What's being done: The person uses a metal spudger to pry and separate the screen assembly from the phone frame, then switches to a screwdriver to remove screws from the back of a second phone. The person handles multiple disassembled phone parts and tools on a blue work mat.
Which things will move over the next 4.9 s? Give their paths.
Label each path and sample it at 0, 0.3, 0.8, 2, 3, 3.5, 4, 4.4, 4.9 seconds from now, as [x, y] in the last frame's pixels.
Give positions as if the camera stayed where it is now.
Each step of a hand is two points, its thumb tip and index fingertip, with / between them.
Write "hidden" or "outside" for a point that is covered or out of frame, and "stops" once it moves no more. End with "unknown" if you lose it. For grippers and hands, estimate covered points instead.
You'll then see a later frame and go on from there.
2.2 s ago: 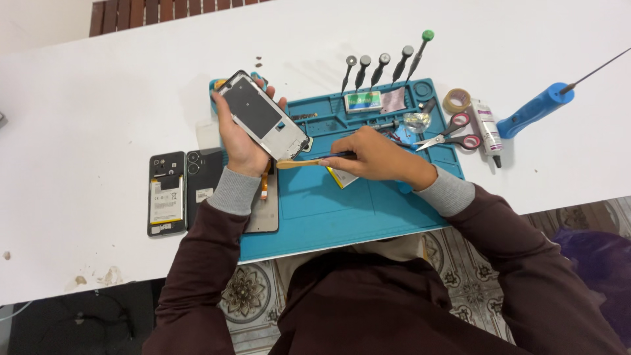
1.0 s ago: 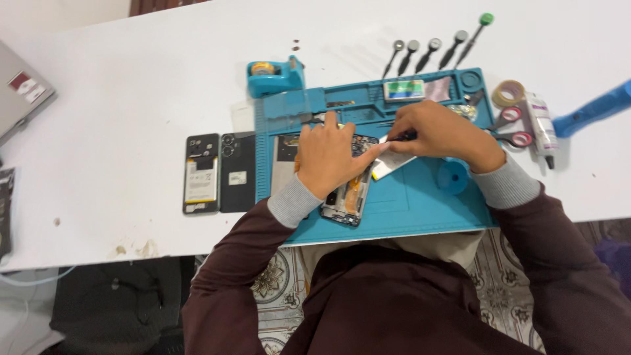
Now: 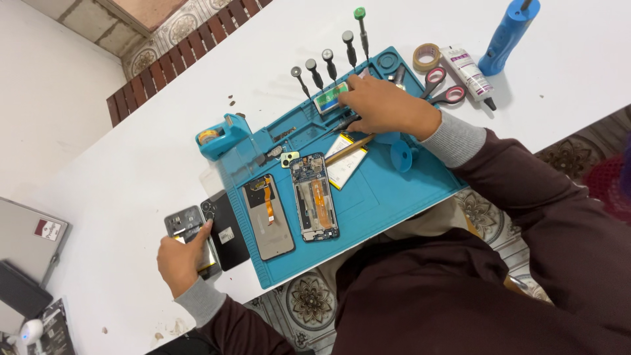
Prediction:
black phone with exposed battery: [192, 243] [172, 245] [204, 144] [243, 156] [236, 178] [236, 182] [233, 183] [236, 183] [237, 179]
dark grey precision screwdriver: [347, 123] [349, 120] [340, 107] [321, 99] [325, 92] [284, 60] [227, 16] [283, 93] [292, 113]
left hand: [212, 223]/[182, 244] [188, 223]/[169, 229] [221, 112]/[222, 92] [259, 114]/[262, 102] [247, 122]/[254, 107] [243, 117]/[259, 107] [245, 115]/[261, 104] [242, 111]/[265, 99] [240, 114]/[267, 98]
right hand: [351, 131]/[343, 104] [354, 128]/[357, 114] [331, 110]/[334, 104] [325, 103]/[324, 94] [324, 98]/[315, 82] unknown

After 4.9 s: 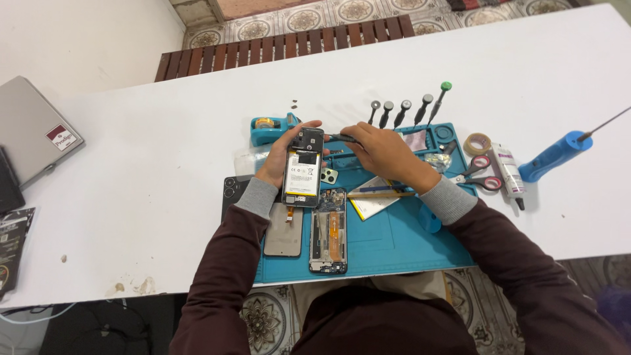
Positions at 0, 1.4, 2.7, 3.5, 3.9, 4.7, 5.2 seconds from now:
left hand: [300, 119]/[325, 117] [300, 119]/[325, 118] [324, 134]/[329, 134] [321, 130]/[324, 136] [317, 126]/[319, 137] stops

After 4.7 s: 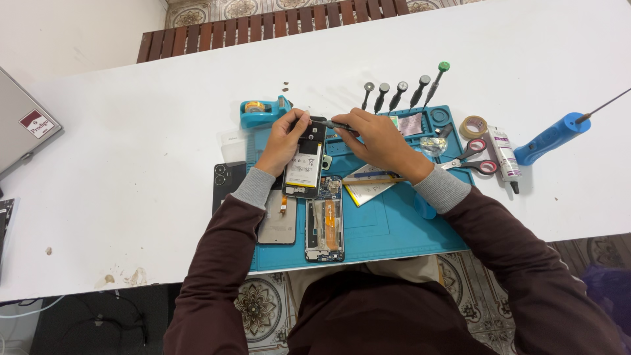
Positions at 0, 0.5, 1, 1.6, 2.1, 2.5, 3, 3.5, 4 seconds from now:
left hand: [311, 110]/[314, 123] [310, 109]/[314, 122] [308, 107]/[310, 125] [309, 109]/[311, 127] [312, 110]/[313, 126] [312, 110]/[313, 126] [312, 109]/[313, 126] [314, 110]/[316, 126] [308, 109]/[315, 95]

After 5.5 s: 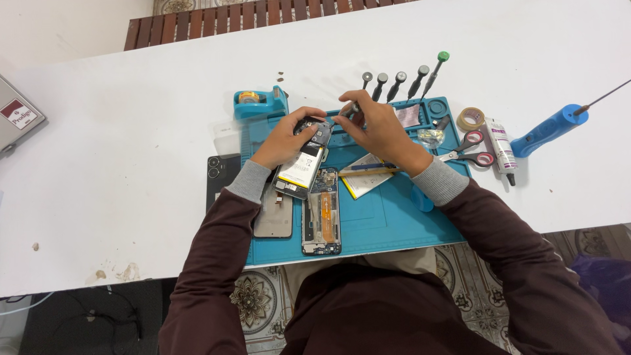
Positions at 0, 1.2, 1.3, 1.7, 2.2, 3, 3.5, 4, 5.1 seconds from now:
left hand: [321, 125]/[329, 112] [322, 129]/[328, 119] [321, 129]/[328, 119] [321, 129]/[328, 119] [320, 126]/[328, 118] [329, 137]/[333, 127] [329, 139]/[331, 131] [328, 139]/[329, 125] [329, 139]/[328, 123]
right hand: [333, 121]/[339, 96] [328, 121]/[343, 97] [329, 120]/[343, 97] [330, 118]/[345, 95] [337, 107]/[355, 86] [338, 105]/[357, 84] [338, 109]/[356, 88] [338, 111]/[352, 85] [326, 122]/[339, 91]

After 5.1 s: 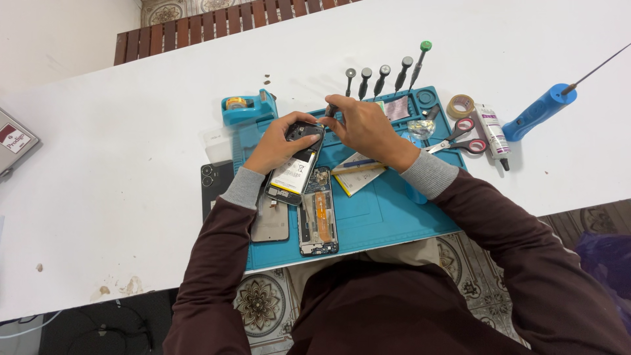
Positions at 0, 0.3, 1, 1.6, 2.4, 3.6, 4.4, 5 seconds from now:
left hand: [321, 138]/[319, 122] [320, 138]/[317, 123] [320, 138]/[319, 124] [320, 136]/[319, 123] [316, 129]/[320, 122] stops
right hand: [315, 121]/[324, 89] [315, 122]/[325, 92] [314, 124]/[317, 96] [320, 125]/[313, 106] [320, 129]/[312, 106] [320, 121]/[318, 92] [322, 125]/[317, 101] [321, 124]/[318, 101]

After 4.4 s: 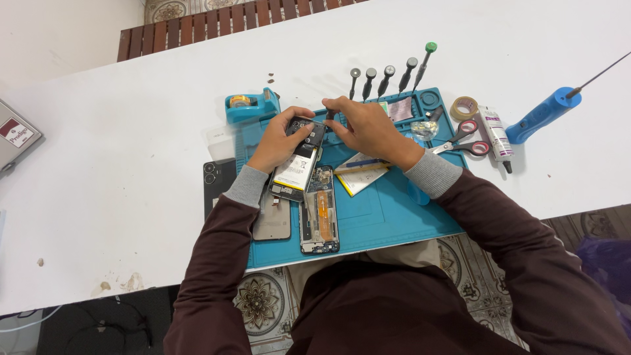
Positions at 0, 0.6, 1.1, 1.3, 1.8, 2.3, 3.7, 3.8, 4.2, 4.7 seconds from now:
black phone with exposed battery: [298, 161] [298, 160] [300, 161] [303, 165] [305, 165] [310, 164] stops
dark grey precision screwdriver: [330, 114] [330, 114] [338, 99] stops
left hand: [316, 124]/[317, 114] [317, 125]/[318, 114] [324, 136]/[315, 105] [327, 142]/[317, 106] [326, 138]/[306, 115] stops
right hand: [325, 125]/[321, 101] [324, 123]/[322, 100] [331, 104]/[345, 76] [330, 104]/[347, 78] [335, 96]/[354, 72] [336, 95]/[356, 72] [338, 100]/[356, 78] stops

